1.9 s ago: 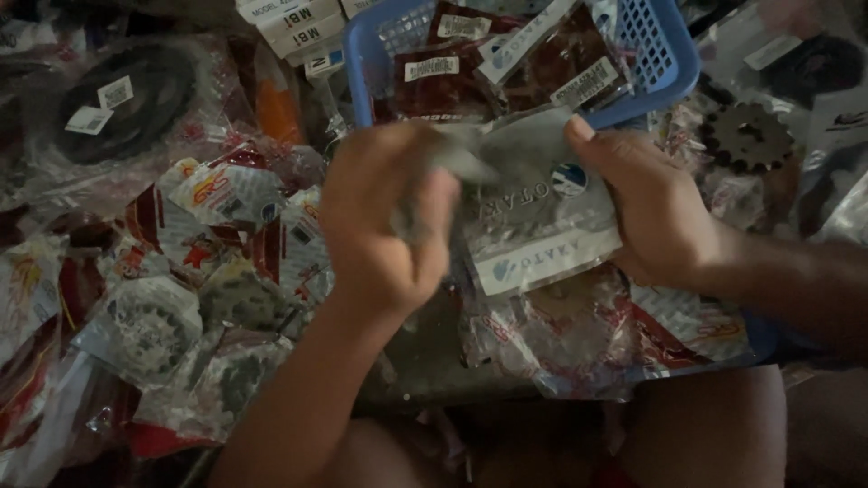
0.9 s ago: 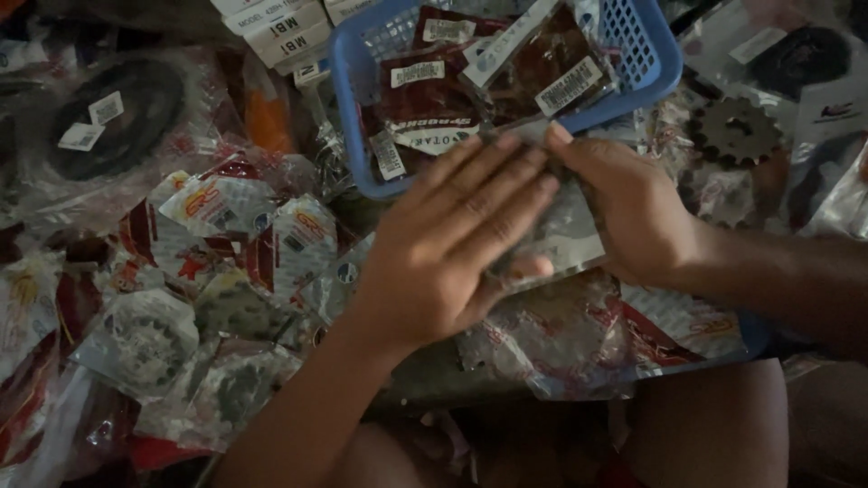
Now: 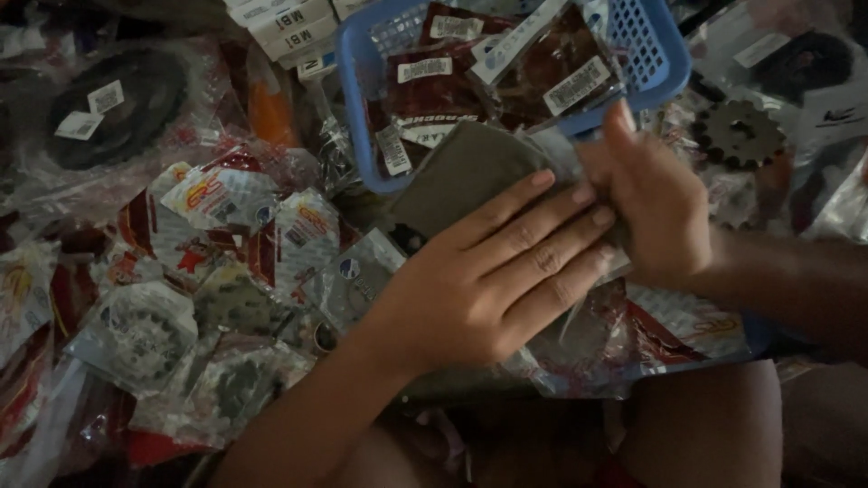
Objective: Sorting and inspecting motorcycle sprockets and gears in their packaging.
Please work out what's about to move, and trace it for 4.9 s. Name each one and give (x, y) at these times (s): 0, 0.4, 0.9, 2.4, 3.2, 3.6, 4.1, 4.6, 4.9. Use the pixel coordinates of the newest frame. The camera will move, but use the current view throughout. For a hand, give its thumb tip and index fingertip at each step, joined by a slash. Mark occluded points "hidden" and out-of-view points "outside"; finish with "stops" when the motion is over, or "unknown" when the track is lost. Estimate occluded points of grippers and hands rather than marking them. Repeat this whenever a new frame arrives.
grey wiping cloth: (468, 176) (408, 260) (370, 179) (524, 275) (367, 199) (500, 181) (448, 225) (407, 260) (400, 168)
maroon-backed Otaki sprocket packet: (576, 169) (475, 207) (455, 195) (512, 36) stops
gold sprocket in clear bag: (583, 332) (583, 332) (583, 332) (583, 332) (515, 278) (668, 298) (634, 298) stops
small clear packet with dark metal part: hidden hidden hidden hidden hidden (500, 298) (495, 291) (452, 271) (502, 174)
left hand: (581, 273)/(609, 244) (447, 239)/(454, 188) (450, 160)/(420, 157) (565, 323)/(542, 255) (327, 146)/(292, 126) (509, 167)/(510, 154) (453, 307)/(443, 284) (443, 301)/(450, 250) (441, 181)/(431, 99)
right hand: (622, 113)/(553, 173) (591, 141)/(544, 234) (512, 203)/(512, 206) (574, 160)/(561, 150) (524, 263)/(501, 253) (604, 311)/(551, 306) (567, 210)/(567, 203) (540, 243)/(518, 199) (531, 207)/(535, 184)

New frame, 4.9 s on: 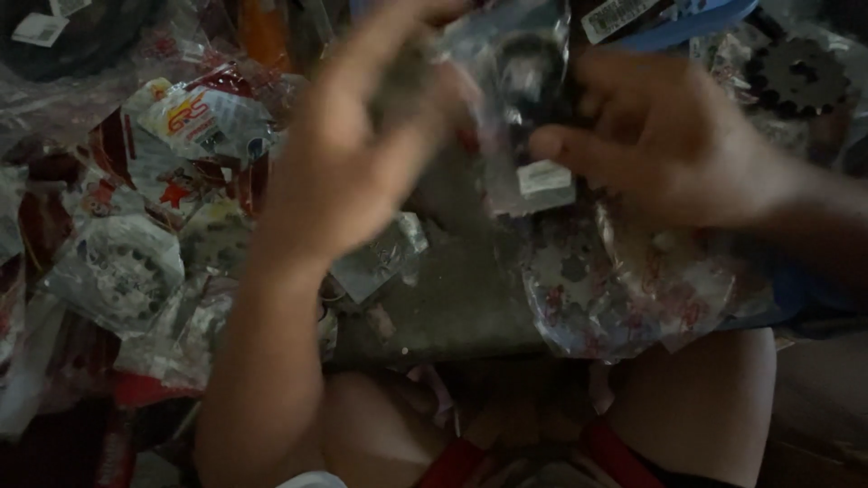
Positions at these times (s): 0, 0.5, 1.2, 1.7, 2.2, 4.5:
grey wiping cloth: (407, 88) (344, 100) (515, 133) (556, 158) (488, 207) hidden
small clear packet with dark metal part: (522, 108) (496, 184) (543, 182) (580, 187) (538, 169) hidden
left hand: (455, 107)/outside (296, 4)/(296, 28) (576, 157)/(533, 16) (569, 188)/(582, 47) (535, 211)/(556, 104) (330, 230)/(302, 236)
right hand: (552, 151)/(558, 124) (522, 192)/(502, 156) (553, 140)/(500, 74) (628, 87)/(540, 68) (626, 12)/(565, 83) unknown

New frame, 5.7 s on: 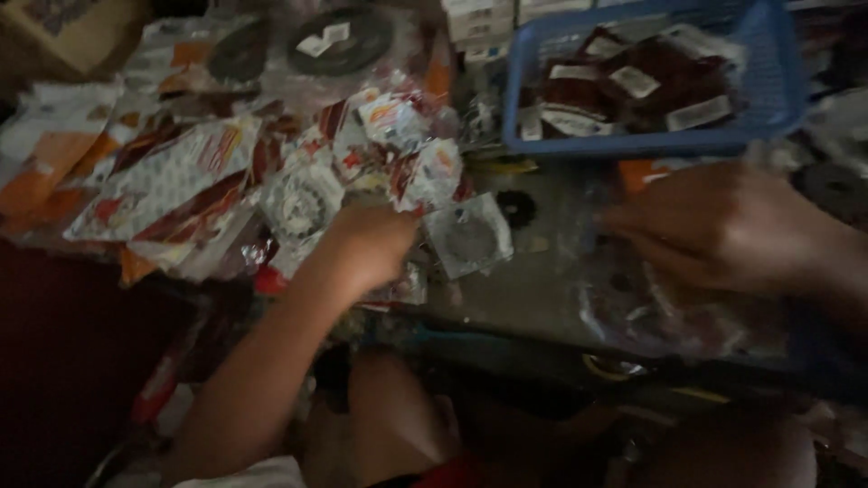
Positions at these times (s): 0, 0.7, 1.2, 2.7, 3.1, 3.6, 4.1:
grey wiping cloth: hidden (543, 88) (645, 198) (637, 223) (646, 223) (563, 119) (652, 203)
black sprocket in red and white packet: (339, 258) (628, 167) (671, 192) (680, 151) (668, 149) (622, 150) (686, 164)
left hand: (388, 272)/(387, 251) (550, 19)/(557, 60) (634, 209)/(695, 135) (675, 197)/(700, 170) (675, 196)/(706, 159) (624, 129)/(616, 108) (642, 167)/(697, 129)
right hand: (644, 246)/(613, 220) (682, 187)/(652, 163) (734, 112)/(675, 133) (747, 97)/(631, 148) (748, 99)/(642, 160) (648, 173)/(626, 183) (649, 219)/(657, 211)

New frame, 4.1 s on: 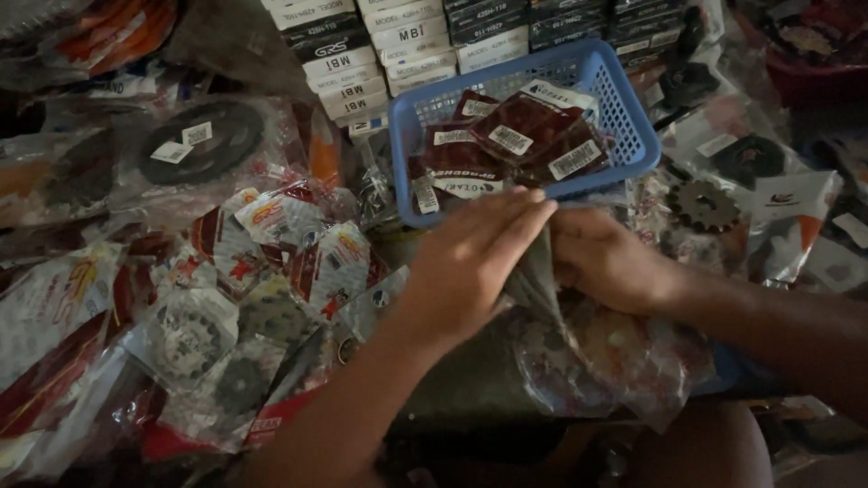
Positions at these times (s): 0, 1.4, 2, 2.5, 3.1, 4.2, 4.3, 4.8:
grey wiping cloth: (536, 271) hidden (426, 192) (419, 231) (410, 283) (501, 187) (506, 195) (533, 210)
black sprocket in red and white packet: (556, 217) (427, 170) (451, 180) (444, 168) stops
maroon-backed Otaki sprocket packet: (377, 305) (377, 305) (377, 305) (396, 316) (437, 336) (544, 261) (547, 227) (565, 273)
left hand: (517, 233)/(553, 195) (435, 163)/(398, 142) (432, 188)/(446, 168) (375, 298)/(359, 290) (440, 324)/(436, 306) (529, 244)/(533, 236) (523, 262)/(526, 246) (564, 307)/(561, 208)
right hand: (541, 271)/(545, 265) (514, 331)/(479, 322) (514, 335)/(483, 325) (514, 336)/(491, 322) (505, 337)/(476, 287) (543, 232)/(519, 214) (550, 215)/(520, 186) (580, 172)/(545, 190)

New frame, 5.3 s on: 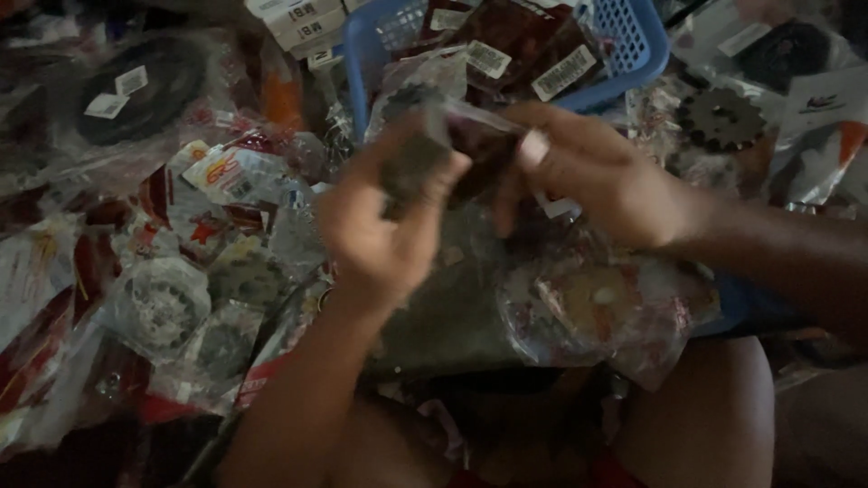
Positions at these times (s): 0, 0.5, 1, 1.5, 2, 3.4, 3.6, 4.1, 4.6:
grey wiping cloth: (414, 163) (370, 129) (489, 163) (536, 203) (513, 242) (400, 211) (382, 225) (215, 121) (507, 166)
maroon-backed Otaki sprocket packet: (475, 149) (453, 183) (489, 214) (581, 173) (561, 178) (567, 8) stops
red and white sprocket packet with star mascot: (349, 254) (349, 254) (349, 254) (349, 254) (349, 254) (396, 271) (427, 275) (481, 182) (529, 210)
left hand: (448, 166)/(428, 130) (415, 126)/(367, 85) (506, 172)/(490, 172) (567, 228)/(566, 130) (521, 218)/(537, 152) (376, 246)/(388, 221) (427, 258)/(419, 241) (247, 98)/(256, 89) (529, 213)/(507, 105)
right hand: (527, 145)/(467, 154) (504, 162)/(458, 135) (523, 162)/(514, 190) (611, 50)/(616, 120) (574, 85)/(546, 106) (544, 93)/(529, 60) (508, 233)/(463, 153) (514, 164)/(523, 182) (543, 123)/(508, 149)

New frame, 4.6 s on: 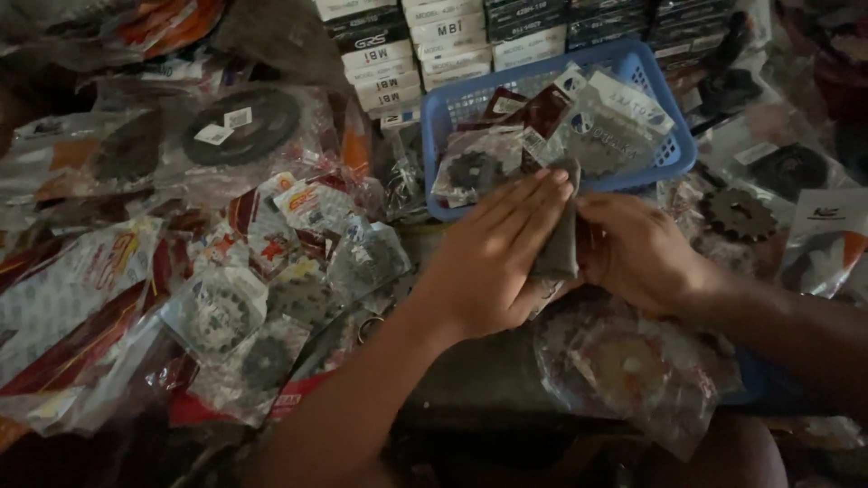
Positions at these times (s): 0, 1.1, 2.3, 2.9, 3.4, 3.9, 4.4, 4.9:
grey wiping cloth: (559, 230) (471, 112) hidden hidden (382, 188) (496, 155) (500, 163) (444, 127)
red and white sprocket packet with star mascot: (570, 271) (527, 137) (507, 147) stops
silver sprocket in clear Otaki packet: (366, 258) (366, 258) (395, 241) (396, 243) (455, 243) (554, 166) (558, 168) (561, 230)
left hand: (571, 274)/(568, 183) (506, 105)/(476, 100) (374, 245)/(376, 202) (396, 255)/(380, 199) (413, 192)/(396, 193) (521, 153)/(514, 137) (516, 164)/(529, 154) (404, 118)/(429, 89)
right hand: (589, 203)/(557, 218) (572, 207)/(526, 217) unknown

